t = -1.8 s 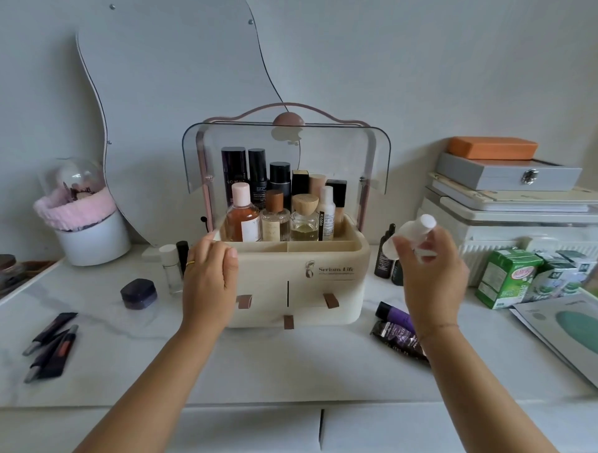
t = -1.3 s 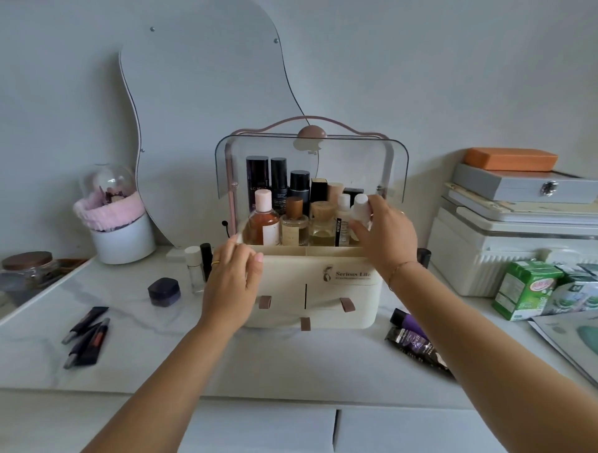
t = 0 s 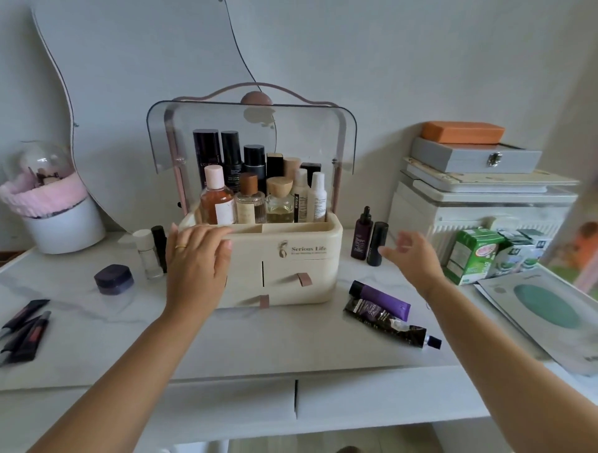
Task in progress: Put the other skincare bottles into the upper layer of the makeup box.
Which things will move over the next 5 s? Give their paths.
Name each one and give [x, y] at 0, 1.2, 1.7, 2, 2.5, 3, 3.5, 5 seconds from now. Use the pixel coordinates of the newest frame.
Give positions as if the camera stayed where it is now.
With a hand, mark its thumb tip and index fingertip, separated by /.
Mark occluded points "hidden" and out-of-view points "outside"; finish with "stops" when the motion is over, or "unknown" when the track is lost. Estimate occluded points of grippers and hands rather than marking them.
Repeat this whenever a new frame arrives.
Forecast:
black cylindrical bottle: [377, 244] [322, 206] [315, 211] stops
dark purple dropper bottle: [362, 235] [362, 235] [362, 235] [362, 236] [352, 200] [264, 199] [268, 205] [248, 201]
clear bottle with white cap: [148, 253] [148, 253] [148, 253] [148, 253] [148, 253] [148, 253] [148, 253] [151, 225]
left hand: [224, 238]/[228, 231] [225, 239]/[226, 235] [225, 238]/[224, 235] [225, 238]/[223, 235] [227, 240]/[225, 237] [228, 242]/[229, 236] [229, 242]/[230, 236] [171, 234]/[160, 213]
right hand: [378, 249]/[396, 235] [315, 215]/[322, 212] [357, 234]/[375, 222] [356, 234]/[366, 223] [344, 208]/[361, 178] [259, 201]/[268, 182] [270, 209]/[275, 192] [264, 250]/[267, 231]

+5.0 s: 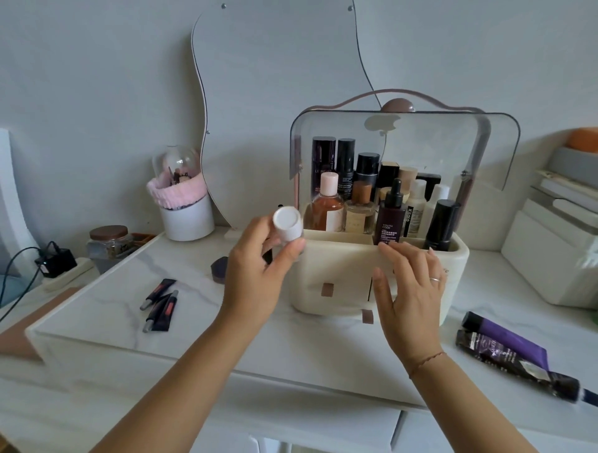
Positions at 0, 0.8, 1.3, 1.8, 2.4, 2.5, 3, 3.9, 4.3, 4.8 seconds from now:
clear bottle with white cap: [286, 229] [316, 210] stops
slim black bottle: [267, 256] [267, 250] [267, 247] [262, 248] [334, 247] [348, 229] [337, 215] [328, 216] stops
small dark purple jar: [220, 270] [220, 270] [220, 270] [220, 270] [220, 270] [220, 270] [220, 270] [220, 270] [228, 267] [330, 257]
left hand: [301, 239]/[292, 217] [321, 221]/[315, 212] [276, 235]/[253, 222] [267, 240]/[269, 238] [345, 240]/[341, 218] [332, 237]/[327, 216] [312, 252]/[309, 231] [265, 248]/[254, 231] [236, 270]/[223, 254] [346, 275]/[328, 225]
right hand: [381, 265]/[382, 244] [385, 270]/[382, 246] [383, 271]/[383, 245] [380, 270]/[381, 246] [330, 251]/[332, 238] [338, 231]/[347, 221] [332, 217]/[345, 204] [329, 228]/[338, 227] [332, 281]/[341, 251] [327, 294]/[337, 237]

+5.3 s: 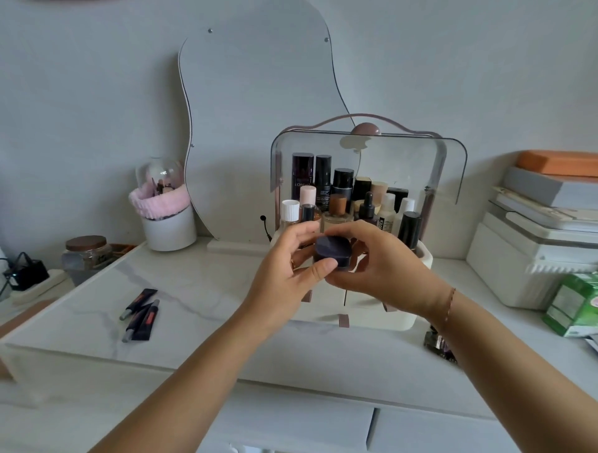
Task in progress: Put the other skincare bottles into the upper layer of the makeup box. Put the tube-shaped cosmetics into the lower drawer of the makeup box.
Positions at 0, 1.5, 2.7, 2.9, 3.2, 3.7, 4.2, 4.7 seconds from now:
small dark purple jar: [333, 251] [324, 243] stops
bunch of small dark tubes: [140, 315] [140, 315] [140, 315] [140, 315] [140, 315] [159, 301] [235, 255] [318, 302]
dark patterned cream tube: [437, 345] [437, 345] [437, 345] [437, 345] [437, 345] [437, 345] [437, 345] [490, 367]
small cream drawer with pink tab: [309, 291] [309, 291] [302, 328] [299, 348] [299, 355] stops
small cream drawer with pink tab: [383, 304] [383, 304] [403, 345] [405, 363] [404, 370] stops
left hand: [335, 261]/[323, 222] [300, 280]/[294, 245] [293, 336]/[305, 343] [293, 356]/[302, 359] [268, 354]/[276, 372] [172, 301]/[149, 288] [249, 258]/[235, 257] [323, 307]/[312, 297]
right hand: [322, 270]/[320, 230] [335, 245]/[326, 238] [406, 356]/[394, 364] [410, 373]/[398, 385] [434, 392]/[408, 401] [420, 395]/[401, 395] [455, 401]/[438, 395] [466, 365]/[476, 335]

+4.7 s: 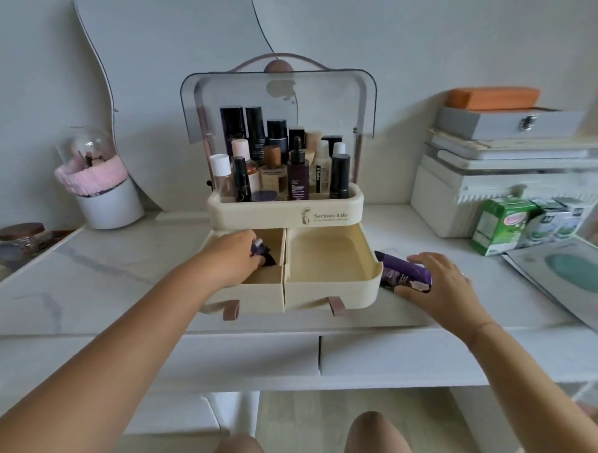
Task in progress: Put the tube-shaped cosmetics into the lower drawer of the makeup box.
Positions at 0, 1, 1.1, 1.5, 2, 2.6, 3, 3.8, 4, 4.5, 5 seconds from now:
bunch of small dark tubes: [261, 251] [253, 270] [253, 270] [253, 270] [253, 270] [253, 270] [253, 270] hidden hidden hidden hidden
dark patterned cream tube: [400, 278] [326, 251] [309, 252] [307, 259] [307, 259] [307, 259] [307, 259] hidden hidden hidden hidden
purple tube with black cap: [406, 266] [406, 266] [406, 266] [402, 266] [411, 271] [340, 258] [338, 264] hidden hidden hidden hidden
small cream drawer with pink tab: [238, 297] [238, 297] [238, 297] [238, 297] [238, 297] [238, 297] [239, 300] [249, 249] [252, 242] stops
small cream drawer with pink tab: [333, 294] [333, 294] [333, 294] [333, 294] [333, 294] [333, 294] [332, 295] [326, 249] [325, 239] stops
wide cream drawer with pink tab: [289, 264] [289, 264] [289, 264] [289, 264] [289, 264] [289, 264] [289, 264] [289, 264] [289, 264] [288, 263] [292, 310]
left hand: [264, 255]/[255, 248] [224, 254]/[214, 234] [225, 256]/[214, 234] [219, 254]/[215, 238] [213, 253]/[219, 245] [216, 262]/[207, 236] [229, 298]/[188, 250] [237, 248]/[209, 223] [239, 245]/[213, 220] [233, 254]/[225, 240] [218, 269]/[212, 256]
right hand: [398, 288]/[407, 262] [319, 254]/[324, 242] [310, 252]/[313, 249] [398, 281]/[416, 264] [415, 278]/[417, 272] [353, 257]/[348, 251] [345, 286]/[338, 262] [332, 244]/[343, 231] [334, 237]/[341, 219] [284, 262]/[281, 279] [311, 307]/[302, 327]

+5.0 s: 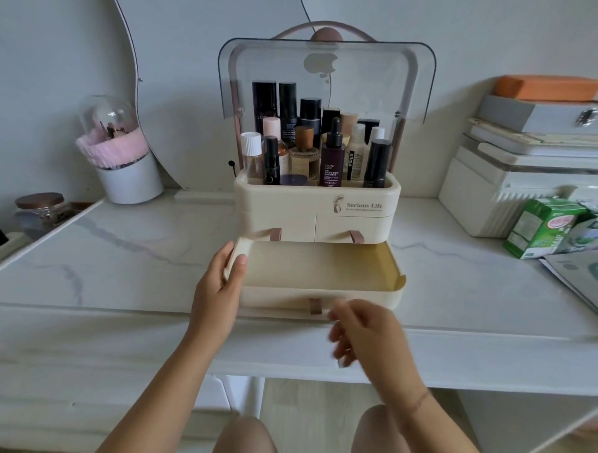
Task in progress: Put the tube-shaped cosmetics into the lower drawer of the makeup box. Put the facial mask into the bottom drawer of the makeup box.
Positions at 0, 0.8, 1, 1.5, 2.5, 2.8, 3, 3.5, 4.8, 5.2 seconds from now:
white and teal facial mask packets: [579, 275] [579, 275] [579, 275] outside [575, 285] [557, 284] [491, 254] [317, 269] [293, 263] [293, 263]
left hand: [243, 254]/[235, 239] [367, 253]/[356, 223] [525, 271]/[506, 251] outside [499, 268]/[488, 253] [491, 261]/[480, 263] [430, 231]/[417, 209] [277, 256]/[279, 269] [445, 288]/[431, 280] outside
right hand: [339, 301]/[329, 320] [522, 280]/[534, 263] outside outside outside/[593, 281] [594, 304]/[591, 295] [547, 272]/[564, 255] [373, 265]/[372, 274] [588, 297]/[586, 287] outside

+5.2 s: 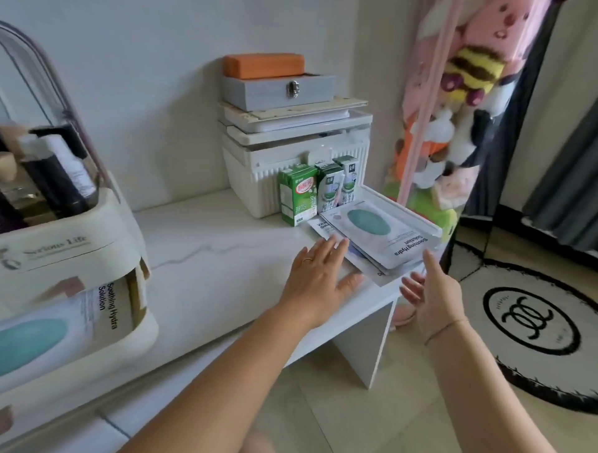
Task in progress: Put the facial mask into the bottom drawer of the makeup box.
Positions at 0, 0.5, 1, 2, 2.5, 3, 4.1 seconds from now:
white and teal facial mask packets: [372, 227] [375, 229] [362, 250] [260, 247] outside outside outside
left hand: [360, 273]/[345, 237] [369, 283]/[353, 246] [314, 241]/[274, 223] [204, 243]/[196, 257] outside outside outside
right hand: [424, 249]/[420, 266] [385, 251]/[386, 246] [399, 278]/[393, 263] [319, 248]/[308, 239] [107, 323]/[93, 319] [35, 368]/[72, 326] [20, 208]/[100, 159]

